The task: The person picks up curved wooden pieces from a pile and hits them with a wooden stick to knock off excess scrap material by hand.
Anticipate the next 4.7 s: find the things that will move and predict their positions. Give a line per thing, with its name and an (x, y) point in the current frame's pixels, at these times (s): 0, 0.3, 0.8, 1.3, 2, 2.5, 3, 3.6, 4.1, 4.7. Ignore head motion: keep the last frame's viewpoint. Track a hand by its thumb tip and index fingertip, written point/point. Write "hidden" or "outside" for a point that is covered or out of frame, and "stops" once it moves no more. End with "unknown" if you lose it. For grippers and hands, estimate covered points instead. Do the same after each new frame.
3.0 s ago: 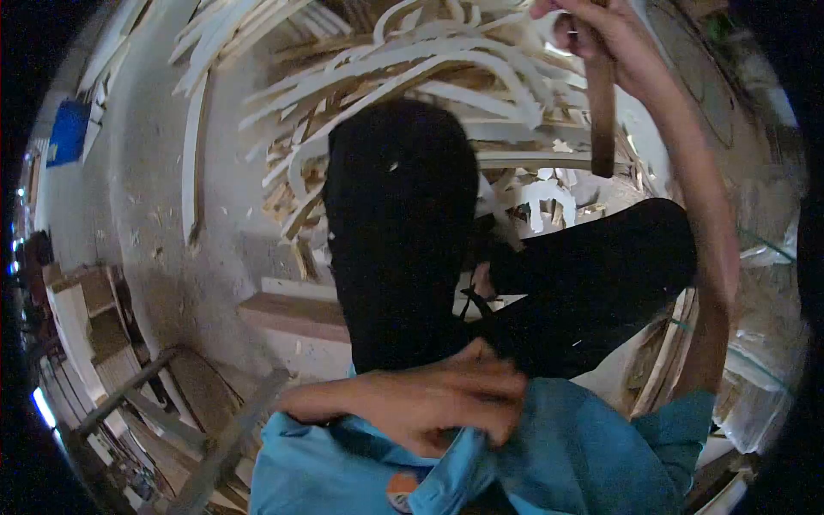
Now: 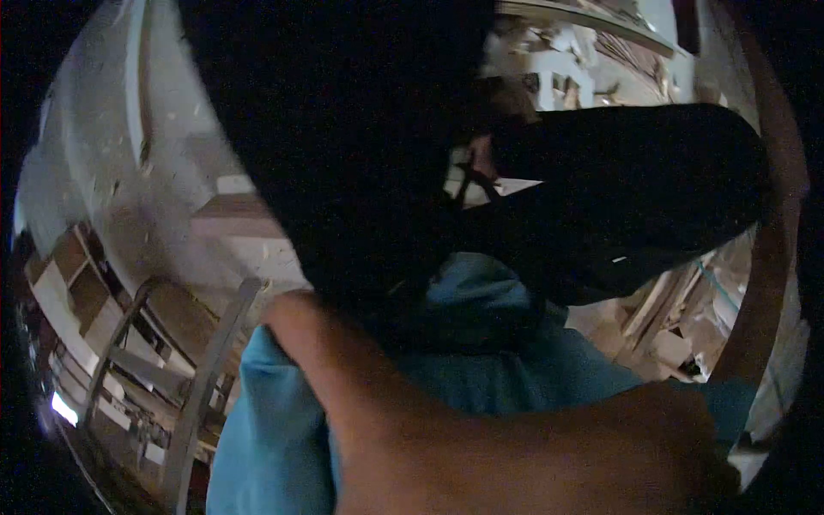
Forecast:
brown wooden stick: (686, 23) outside hidden hidden hidden hidden (108, 24) (108, 42) (135, 7) outside

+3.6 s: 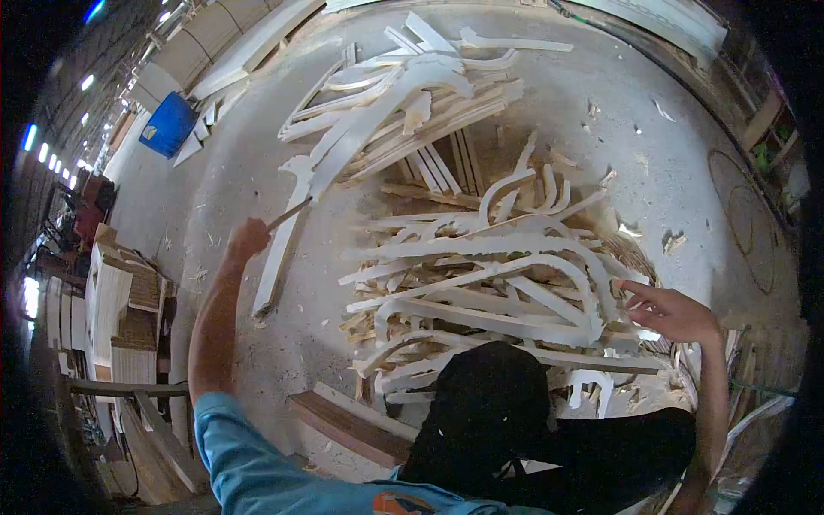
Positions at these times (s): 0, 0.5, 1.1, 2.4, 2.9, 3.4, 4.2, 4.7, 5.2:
brown wooden stick: (286, 216) (329, 237) (348, 196) (404, 146) (357, 219) (330, 269) (312, 282) (302, 248) (336, 251)
curved white wooden piece: (371, 121) (388, 129) (403, 115) (427, 106) (391, 179) (380, 223) (395, 246) (405, 217) (428, 221)
left hand: (262, 241)/(257, 236) (300, 263)/(293, 259) (365, 213)/(371, 222) (435, 146)/(436, 148) (370, 252)/(383, 246) (377, 359)/(368, 340) (338, 357)/(354, 339) (347, 365)/(341, 342) (368, 353)/(379, 333)
right hand: (632, 318)/(622, 281) (624, 325)/(612, 288) (631, 331)/(617, 293) (627, 337)/(627, 276) (623, 303)/(618, 261) (604, 305)/(594, 271) (645, 254)/(640, 220) (656, 245)/(653, 211) (661, 237)/(660, 205)

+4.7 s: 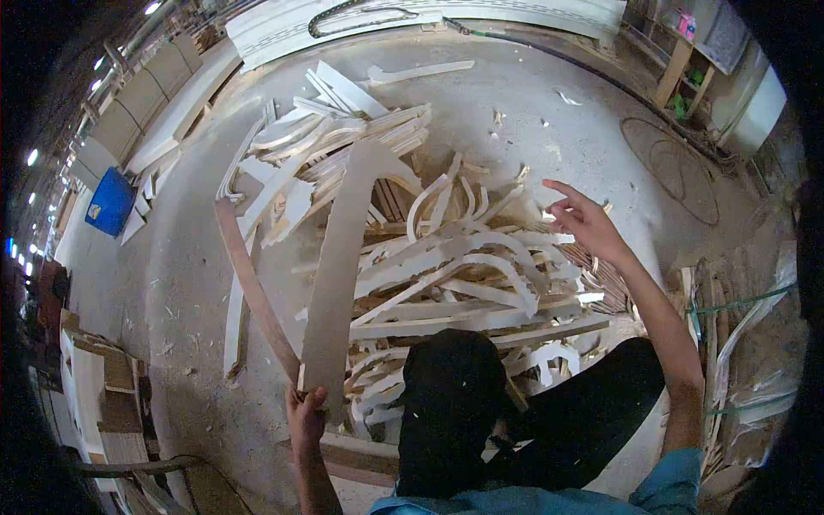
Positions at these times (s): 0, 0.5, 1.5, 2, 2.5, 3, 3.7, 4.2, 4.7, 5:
brown wooden stick: (256, 294) (285, 289) (311, 279) (283, 204) (467, 210) (393, 190) (408, 366) (402, 404) (400, 377) (391, 357)
curved white wooden piece: (339, 251) (357, 249) (453, 278) (470, 231) (484, 226) (466, 240) (461, 265) (445, 281) (437, 265) (423, 252)
left hand: (317, 389)/(308, 372) (331, 371)/(338, 355) (298, 405)/(296, 380) (300, 315)/(302, 306) (412, 312)/(400, 317) (380, 306)/(381, 337) (381, 442)/(384, 438) (387, 461)/(394, 470) (400, 431)/(406, 443) (395, 411)/(398, 423)
right hand: (555, 212)/(546, 186) (559, 204)/(552, 178) (593, 170)/(584, 174) (576, 165)/(578, 147) (579, 164)/(587, 144) (581, 167)/(588, 142) (576, 185)/(562, 175) (571, 189)/(568, 196) (555, 231)/(556, 214) (541, 218)/(542, 199)

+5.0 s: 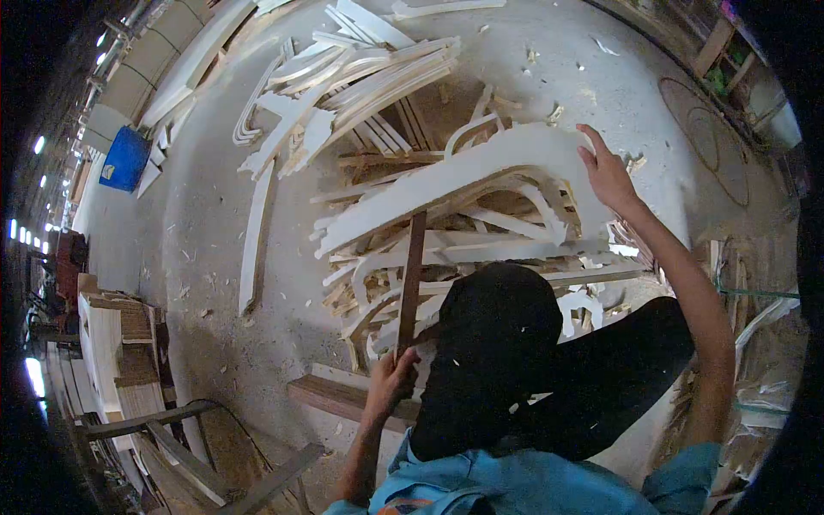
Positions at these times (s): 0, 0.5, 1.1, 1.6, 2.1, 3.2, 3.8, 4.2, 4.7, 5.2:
brown wooden stick: (411, 290) (407, 261) (449, 217) (449, 211) (457, 205) (274, 159) (155, 256) (393, 140) (381, 148) (418, 119)
curved white wooden piece: (451, 178) (460, 169) (464, 163) (475, 147) (454, 165) (479, 141) (475, 128) (482, 135) (461, 114) (457, 127)
left hand: (411, 350)/(414, 363) (409, 353)/(405, 341) (442, 285)/(447, 282) (424, 294)/(425, 297) (433, 273)/(436, 285) (334, 250)/(343, 281) (284, 278)/(317, 295) (401, 257)/(401, 264) (370, 249)/(361, 269) (394, 252)/(382, 268)
right hand: (580, 151)/(582, 132) (563, 128)/(558, 107) (553, 125)/(545, 103) (571, 115)/(560, 93) (571, 113)/(565, 97) (588, 104)/(590, 89) (581, 91)/(586, 74) (592, 104)/(593, 79) (584, 112)/(592, 68) (585, 121)/(588, 79)

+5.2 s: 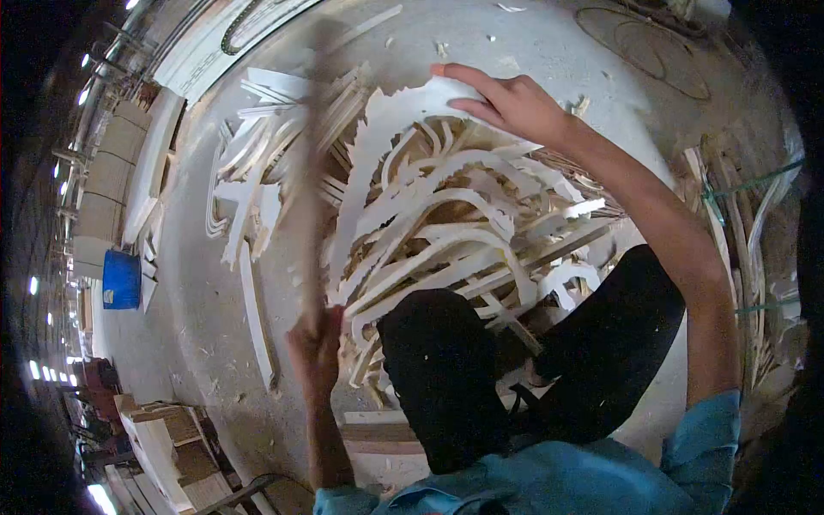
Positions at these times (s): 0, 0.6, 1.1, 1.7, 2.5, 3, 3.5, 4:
brown wooden stick: (312, 187) (212, 344) (396, 218) (439, 218) (321, 256) (233, 263) (254, 248) (301, 184)
curved white wooden piece: (360, 170) (377, 167) (360, 164) (404, 176) (399, 203) stops
wide jagged curved white wooden piece: (269, 205) (269, 205) (269, 205) (269, 205) (269, 205) (269, 205) (276, 184) (274, 182)
left hand: (336, 311)/(334, 327) (344, 319)/(350, 330) (403, 335)/(403, 322) (394, 309)/(402, 308) (334, 313)/(331, 318) (239, 280)/(228, 280) (248, 280)/(242, 298) (311, 211)/(301, 217)
right hand: (460, 112)/(440, 69) (463, 97)/(451, 64) (436, 91)/(426, 60) (477, 106)/(467, 84) (504, 141)/(477, 103) (510, 167)/(495, 139) (521, 165)/(502, 138) (522, 158)/(509, 135)

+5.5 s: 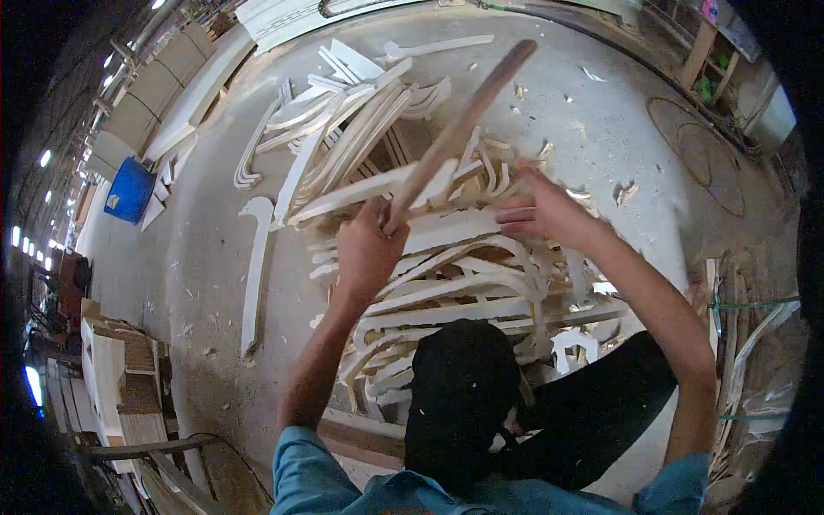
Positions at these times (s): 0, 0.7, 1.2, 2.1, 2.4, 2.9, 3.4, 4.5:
brown wooden stick: (453, 135) (458, 168) (388, 250) (416, 274) (399, 263) (410, 313) (321, 219) (149, 363)
wide jagged curved white wooden piece: (386, 184) (391, 195) (392, 165) (402, 184) (379, 168) (479, 195) (499, 196) (476, 180)
left hand: (401, 221)/(387, 214) (429, 261)/(419, 256) (401, 329)/(399, 331) (426, 326)/(431, 339) (418, 301)/(427, 312) (404, 386)/(396, 384) (357, 318)/(366, 334) (292, 376)/(296, 387)
right hand: (520, 164)/(517, 164) (474, 193)/(505, 162) (518, 167)/(512, 107) (557, 164)/(556, 110) (555, 153)/(562, 93) (569, 171)/(572, 142) (563, 176)/(566, 150) (547, 177)/(542, 129)

